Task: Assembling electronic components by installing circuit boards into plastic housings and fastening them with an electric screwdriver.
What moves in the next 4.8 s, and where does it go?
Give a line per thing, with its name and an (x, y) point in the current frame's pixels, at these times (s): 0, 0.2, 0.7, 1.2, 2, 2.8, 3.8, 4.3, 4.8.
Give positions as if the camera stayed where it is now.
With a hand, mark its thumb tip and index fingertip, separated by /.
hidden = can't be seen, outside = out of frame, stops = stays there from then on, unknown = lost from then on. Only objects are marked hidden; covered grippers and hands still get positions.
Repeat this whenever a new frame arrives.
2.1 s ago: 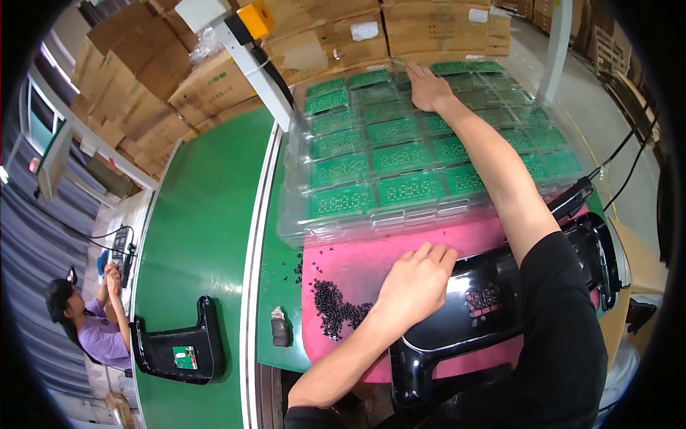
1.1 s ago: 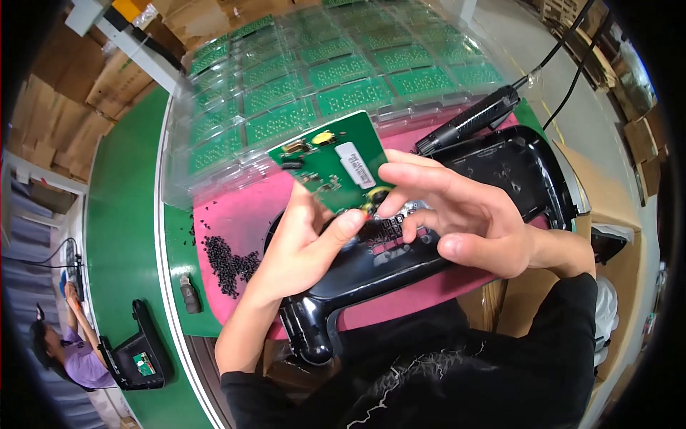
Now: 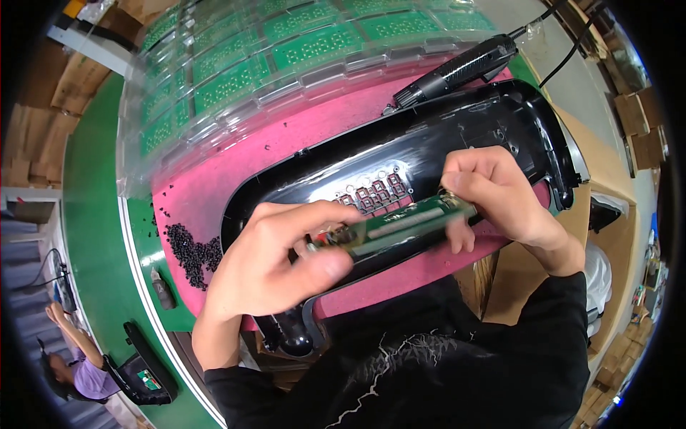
green circuit board: (394, 225) (381, 206) (387, 248) (380, 205) (371, 195) stops
black electric screwdriver: (454, 73) (454, 73) (454, 73) (454, 73) (454, 73) (454, 73) (439, 35) (486, 100) (504, 146)
left hand: (349, 259)/(353, 214) (323, 208)/(350, 235) (358, 290)/(353, 242) (341, 257)/(346, 186) (341, 247)/(332, 177) (342, 245)/(336, 175) (211, 232)/(211, 223) (294, 208)/(289, 191) (330, 205)/(329, 192)
right hand: (447, 174)/(448, 201) (436, 179)/(427, 204) (445, 238)/(425, 217) (438, 226)/(414, 159) (425, 203)/(402, 151) (426, 203)/(402, 150) (459, 11)/(453, 1) (594, 41)/outside unknown

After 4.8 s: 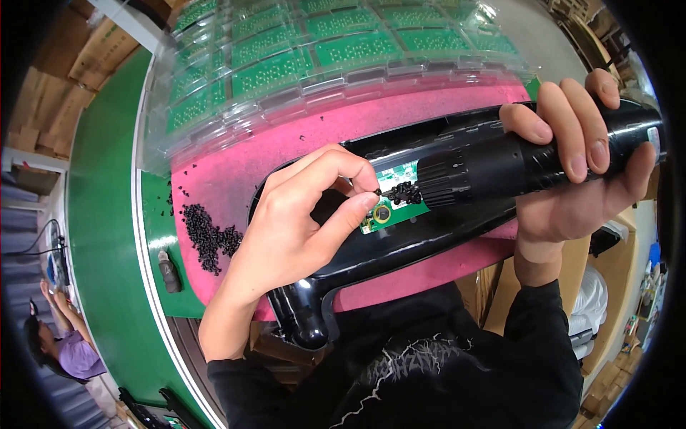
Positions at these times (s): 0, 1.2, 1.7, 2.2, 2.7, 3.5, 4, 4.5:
black electric screwdriver: (531, 156) (543, 119) (527, 98) (529, 103) (534, 172) (501, 133) (458, 94) (471, 115)
left hand: (363, 199)/(365, 185) (370, 223)/(365, 212) (364, 219)/(353, 211) (363, 212)/(356, 205) (382, 214)/(373, 200) (327, 151)/(333, 151) (343, 164)/(338, 162) (360, 194)/(353, 180)
right hand: (650, 156)/(610, 100) (558, 118)/(513, 73) (505, 103)/(474, 74) (495, 95)/(471, 81) unknown

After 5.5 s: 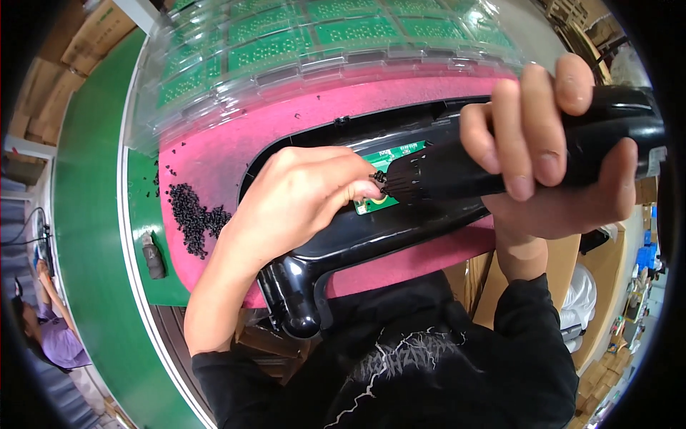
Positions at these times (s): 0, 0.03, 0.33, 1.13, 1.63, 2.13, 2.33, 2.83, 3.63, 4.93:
green circuit board: (390, 172) (390, 172) (390, 172) (390, 172) (390, 172) (390, 172) (390, 172) (401, 201) hidden (97, 334)
glossy black plastic housing: (397, 195) (397, 195) (397, 195) (397, 195) (397, 195) (397, 195) (397, 195) (409, 202) hidden (94, 329)
black electric screwdriver: (525, 148) (520, 145) (515, 127) (502, 133) (538, 180) (552, 126) (547, 116) (489, 83) (483, 78) (483, 78)
glossy black plastic housing: hidden hidden hidden hidden hidden hidden hidden hidden (578, 225) (611, 222)
left hand: (368, 183)/(360, 176) (366, 179)/(359, 174) (354, 146)/(339, 154) (359, 171)/(350, 162) (382, 209)/(378, 187) (352, 220)/(366, 159) (358, 213)/(371, 153) (323, 169)/(302, 166) (102, 206)/(93, 202) unknown
right hand: (647, 192)/(584, 101) (648, 196)/(574, 97) (539, 157)/(451, 102) (481, 209)/(419, 131) (651, 250)/(620, 156) (547, 145)/(508, 107) (524, 142)/(489, 102) (548, 67)/(535, 71) (598, 212)/(601, 228) (562, 154)/(552, 144)

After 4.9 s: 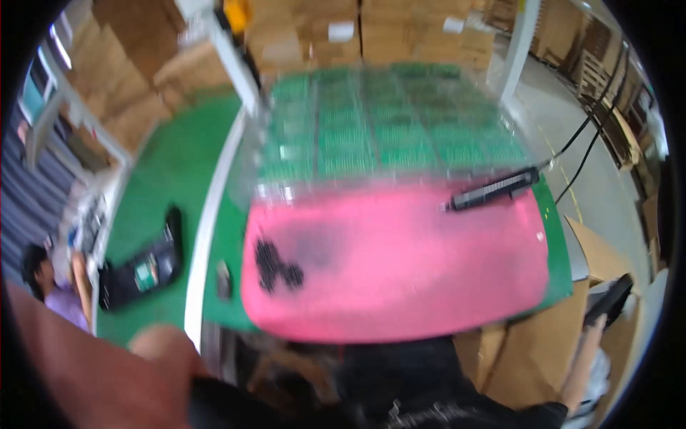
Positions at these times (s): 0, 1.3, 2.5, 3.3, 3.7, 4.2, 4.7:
glossy black plastic housing: (609, 300) (452, 267) (436, 276) stops
green circuit board: hidden (409, 59) (423, 70) (425, 307) (434, 279) (433, 252) (434, 252)
left hand: (76, 267)/(23, 213) (360, 251)/(352, 232) (390, 247)/(385, 237) (396, 345)/(421, 335) (398, 326)/(417, 286) (397, 296)/(409, 253) (398, 298)/(404, 253)
right hand: (566, 251)/(560, 244) (449, 288)/(444, 287) (425, 89)/(418, 64) (449, 332)/(452, 301) (477, 299)/(466, 290) (461, 290)/(460, 249) (459, 285)/(454, 246)

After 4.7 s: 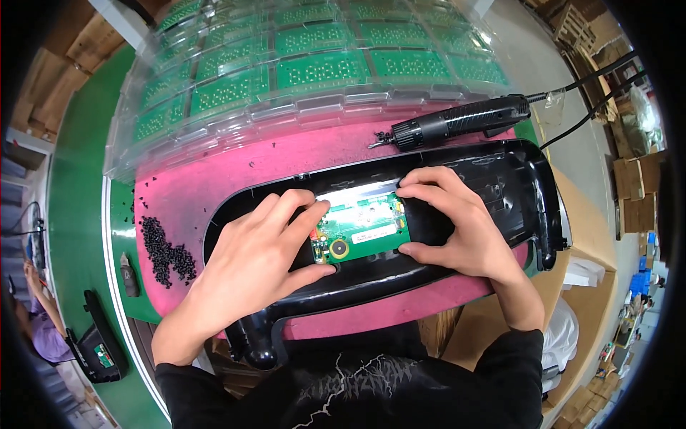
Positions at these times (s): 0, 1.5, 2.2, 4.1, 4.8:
black electric screwdriver: (459, 121) (447, 100) (400, 139) (339, 272) (500, 265)
left hand: (322, 272)/(323, 207) (179, 232)/(184, 226) (194, 194)/(195, 180) (333, 252)/(311, 242) (308, 253)/(309, 245)
right hand: (412, 247)/(403, 191) (511, 68)/(524, 41) (551, 116)/(513, 36) (530, 225)/(496, 147) (565, 189)/(528, 140)

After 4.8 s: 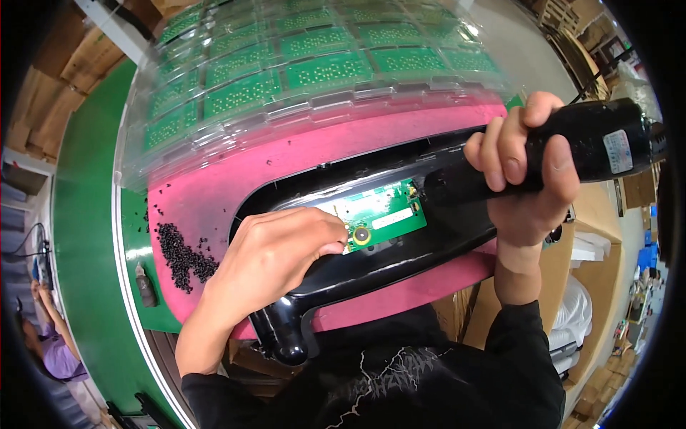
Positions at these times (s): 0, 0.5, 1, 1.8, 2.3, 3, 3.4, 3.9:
black electric screwdriver: (536, 153) (516, 137) (535, 165) (482, 248) (478, 204) (414, 126) (423, 127) (471, 218)
left hand: (333, 244)/(335, 235) (336, 251)/(331, 242) (341, 239)/(344, 234) (339, 244)/(334, 229) (329, 218)/(322, 210) (325, 223)/(319, 216) (330, 227)/(325, 218) (340, 235)/(331, 224)
right hand: (563, 146)/(527, 111) (498, 130)/(481, 106) (551, 156)/(517, 120) (605, 328)/(571, 203) (477, 234)/(431, 140) (336, 165)/(342, 123) (324, 176)/(341, 137) (573, 230)/(509, 170)

